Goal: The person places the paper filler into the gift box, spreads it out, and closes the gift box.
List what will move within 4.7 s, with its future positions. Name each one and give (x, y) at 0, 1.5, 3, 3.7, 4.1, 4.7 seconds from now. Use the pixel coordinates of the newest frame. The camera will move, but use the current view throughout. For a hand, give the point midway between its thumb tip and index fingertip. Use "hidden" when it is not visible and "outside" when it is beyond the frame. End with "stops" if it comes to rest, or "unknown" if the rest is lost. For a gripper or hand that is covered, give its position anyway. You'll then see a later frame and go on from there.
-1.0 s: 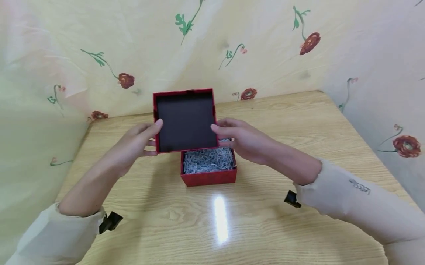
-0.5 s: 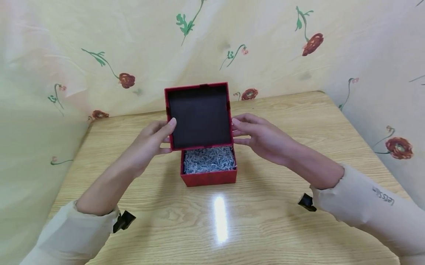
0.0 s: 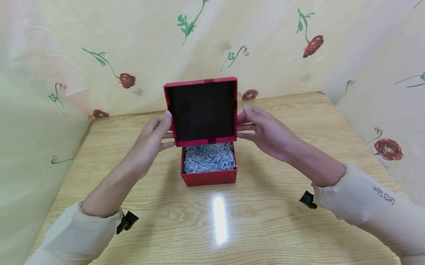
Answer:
red gift box lid with ribbon bow: (202, 112) (204, 120) (206, 132) (206, 143) (206, 147) (206, 150)
left hand: (181, 118) (175, 118) (182, 151) (183, 162) (184, 166) (186, 170)
right hand: (245, 114) (244, 113) (250, 140) (247, 151) (246, 154) (245, 158)

